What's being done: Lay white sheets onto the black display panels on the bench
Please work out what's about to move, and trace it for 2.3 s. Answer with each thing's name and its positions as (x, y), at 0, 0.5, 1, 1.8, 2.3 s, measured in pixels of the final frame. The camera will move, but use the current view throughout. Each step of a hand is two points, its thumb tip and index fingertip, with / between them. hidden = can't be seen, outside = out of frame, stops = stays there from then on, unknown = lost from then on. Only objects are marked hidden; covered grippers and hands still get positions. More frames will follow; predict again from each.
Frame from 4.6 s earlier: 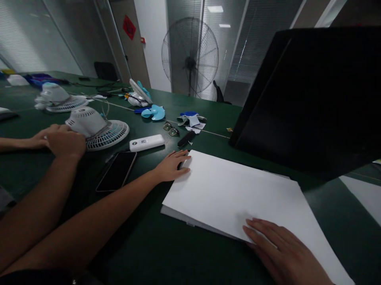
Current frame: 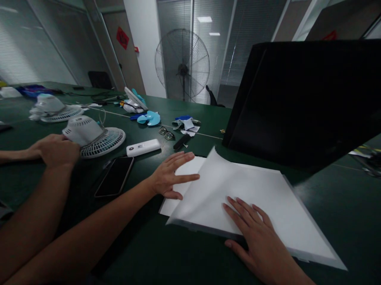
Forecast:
thin white sheet: (250, 202) (241, 199) (235, 196) (234, 195) (238, 194)
left hand: (184, 199)/(198, 176) (184, 174)/(188, 174) (182, 168)/(186, 166) (183, 168)/(189, 160) (181, 161)/(186, 157)
right hand: (228, 238)/(224, 206) (234, 235)/(230, 209) (241, 236)/(233, 212) (247, 236)/(236, 223) (266, 257)/(241, 241)

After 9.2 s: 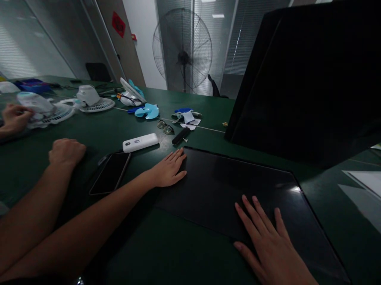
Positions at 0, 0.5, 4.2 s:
black display panel: (238, 202) (221, 224) (216, 197)
translucent grey film sheet: (366, 206) (366, 206) (353, 236)
left hand: (186, 173)/(186, 157) (185, 168)/(186, 153) (189, 185)/(190, 155)
right hand: (237, 241)/(235, 207) (226, 281)/(222, 230) (306, 233)/(295, 214)

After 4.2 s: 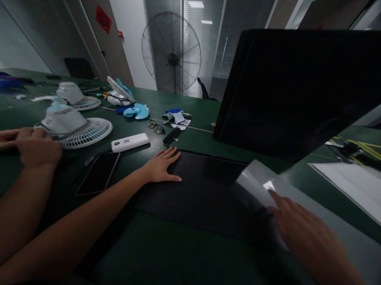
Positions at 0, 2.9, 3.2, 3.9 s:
translucent grey film sheet: (310, 210) (216, 193) stops
opaque white sheet: (354, 184) hidden hidden (240, 201)
left hand: (180, 180)/(182, 153) (175, 161)/(177, 154) stops

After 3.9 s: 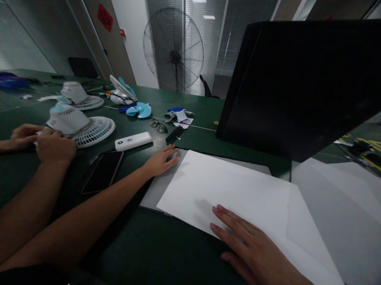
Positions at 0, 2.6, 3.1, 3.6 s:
opaque white sheet: (244, 202) (224, 195) stops
thin translucent white sheet: (339, 214) hidden hidden (253, 198)
left hand: (179, 159)/(179, 152) (175, 159)/(179, 154) (174, 159)/(179, 154) (175, 152)/(177, 148)

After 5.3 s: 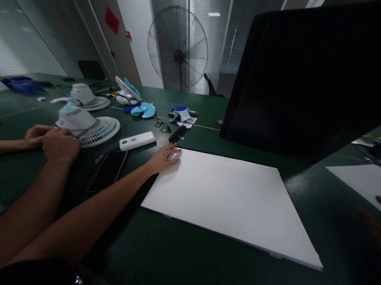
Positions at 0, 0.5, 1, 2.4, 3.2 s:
thin white sheet: (363, 180) (353, 198) (347, 209) (222, 192) (220, 194)

